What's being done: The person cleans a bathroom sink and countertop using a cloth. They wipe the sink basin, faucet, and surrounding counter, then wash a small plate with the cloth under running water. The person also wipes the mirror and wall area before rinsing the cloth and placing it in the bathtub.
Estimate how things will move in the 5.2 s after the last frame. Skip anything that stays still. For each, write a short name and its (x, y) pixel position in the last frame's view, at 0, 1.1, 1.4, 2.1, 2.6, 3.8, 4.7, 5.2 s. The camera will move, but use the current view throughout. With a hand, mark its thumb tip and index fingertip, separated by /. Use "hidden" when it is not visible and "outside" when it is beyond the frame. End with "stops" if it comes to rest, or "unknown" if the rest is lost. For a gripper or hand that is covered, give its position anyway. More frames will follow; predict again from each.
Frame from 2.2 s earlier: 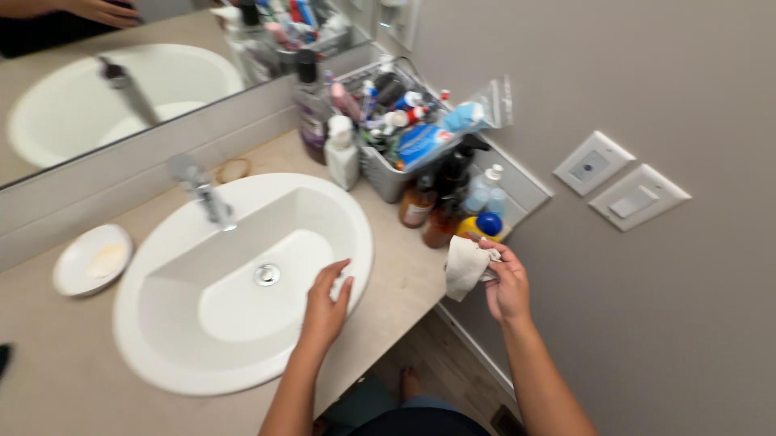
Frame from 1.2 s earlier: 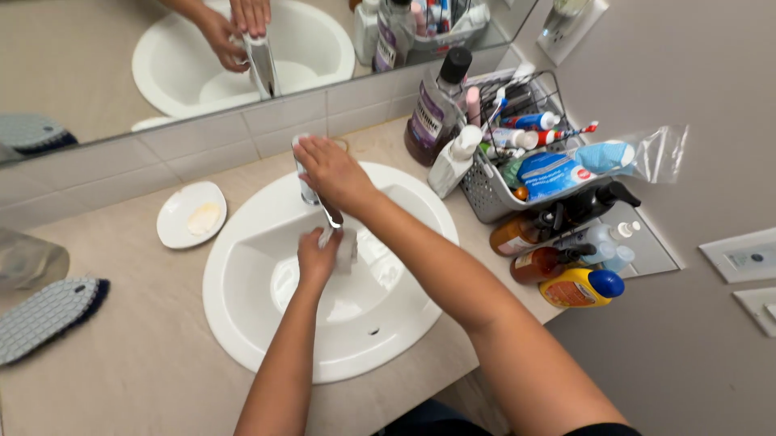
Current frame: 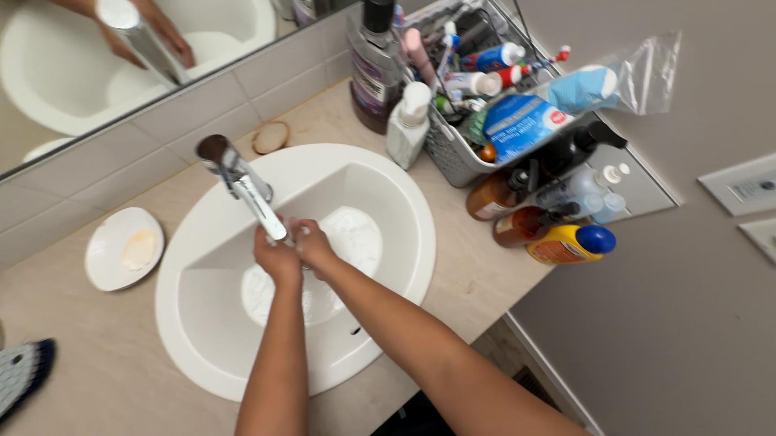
white cleaning cloth: (295, 246) (314, 239) (338, 257) (280, 322) (262, 315) (486, 272) (481, 279) (482, 258)
chrome faucet handle: (219, 157) (219, 157) (242, 162) (226, 157) stops
left hand: (280, 230)/(280, 218) (292, 231)/(318, 226) (328, 248)/(327, 243) (265, 302)/(263, 322) (210, 294)/(243, 314) (380, 285)/(386, 271) (350, 291)/(352, 272) (316, 292)/(311, 268)
right hand: (297, 220)/(292, 225) (313, 227)/(315, 216) (261, 192)/(242, 167) (285, 287)/(275, 277) (268, 296)/(263, 313) (486, 289)/(475, 275) (481, 304)/(468, 285) (481, 294)/(468, 278)

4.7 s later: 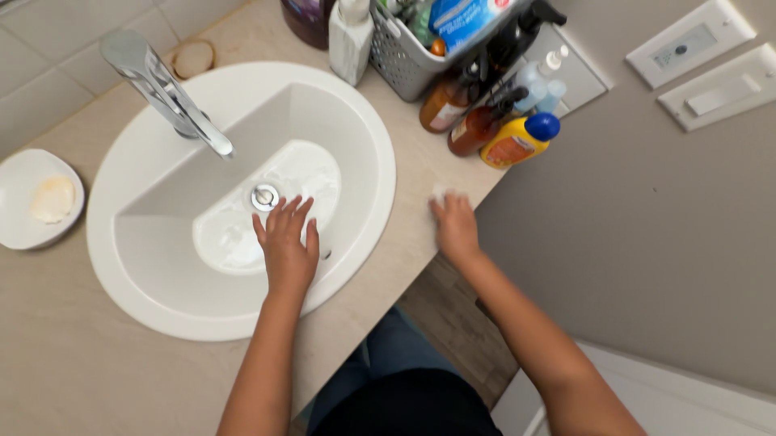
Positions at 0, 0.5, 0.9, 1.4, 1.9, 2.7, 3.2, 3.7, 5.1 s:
white cleaning cloth: (443, 196) (441, 175) (418, 186) (310, 146) (301, 100) (225, 241) (259, 203) (289, 185) (277, 187)
chrome faucet handle: (133, 58) (133, 58) (133, 58) (133, 58) (133, 58) (133, 58) (156, 84) (187, 84) (145, 83)
left hand: (313, 224)/(311, 204) (277, 230)/(266, 206) (276, 233)/(268, 215) (227, 250)/(220, 241) (224, 257)/(222, 248) (225, 241)/(200, 232) (265, 202)/(238, 189) (257, 167)/(271, 166) (246, 168)/(258, 163)
right hand: (446, 221)/(432, 204) (445, 211)/(431, 197) (426, 197)/(409, 186) (319, 155)/(306, 140) (306, 122)/(304, 119) (251, 214)/(236, 208) (188, 122)/(131, 90) (278, 151)/(270, 162) (200, 138)/(169, 127)

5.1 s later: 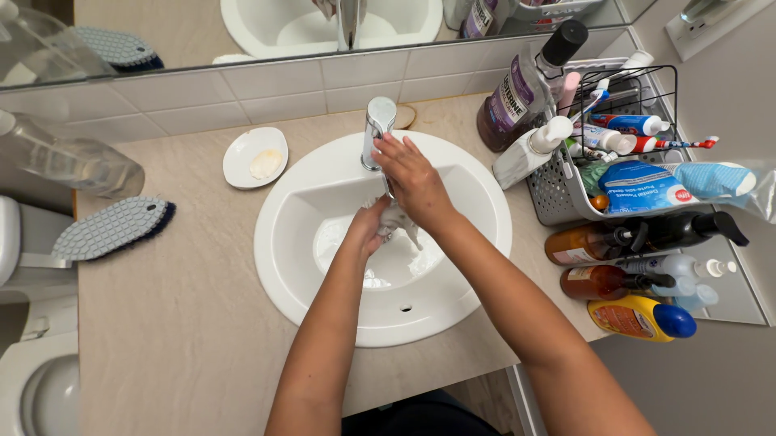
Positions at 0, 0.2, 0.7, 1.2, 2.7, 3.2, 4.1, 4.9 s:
white cleaning cloth: (395, 222) (386, 226) (389, 245) (366, 247) (154, 408) outside outside outside
left hand: (385, 195)/(393, 195) (364, 206)/(376, 203) (386, 235)/(392, 222) (373, 228)/(368, 243) (244, 315)/(213, 291) outside outside outside
right hand: (387, 169)/(375, 153) (425, 189)/(420, 177) (399, 220)/(374, 226) (369, 233)/(356, 241) (216, 282)/(225, 275) outside outside outside

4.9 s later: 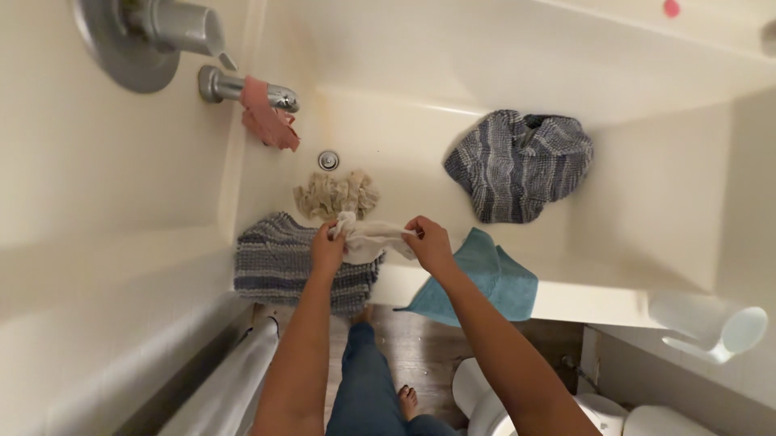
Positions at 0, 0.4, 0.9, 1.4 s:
white cleaning cloth: (370, 237) (367, 182) (367, 182) hidden
left hand: (345, 231)/(339, 222) (338, 212)/(314, 200) (498, 286)/(524, 255) (604, 390)/(648, 355)
right hand: (404, 236)/(409, 231) (414, 215)/(424, 192) (525, 308)/(536, 290) (621, 418)/(694, 396)

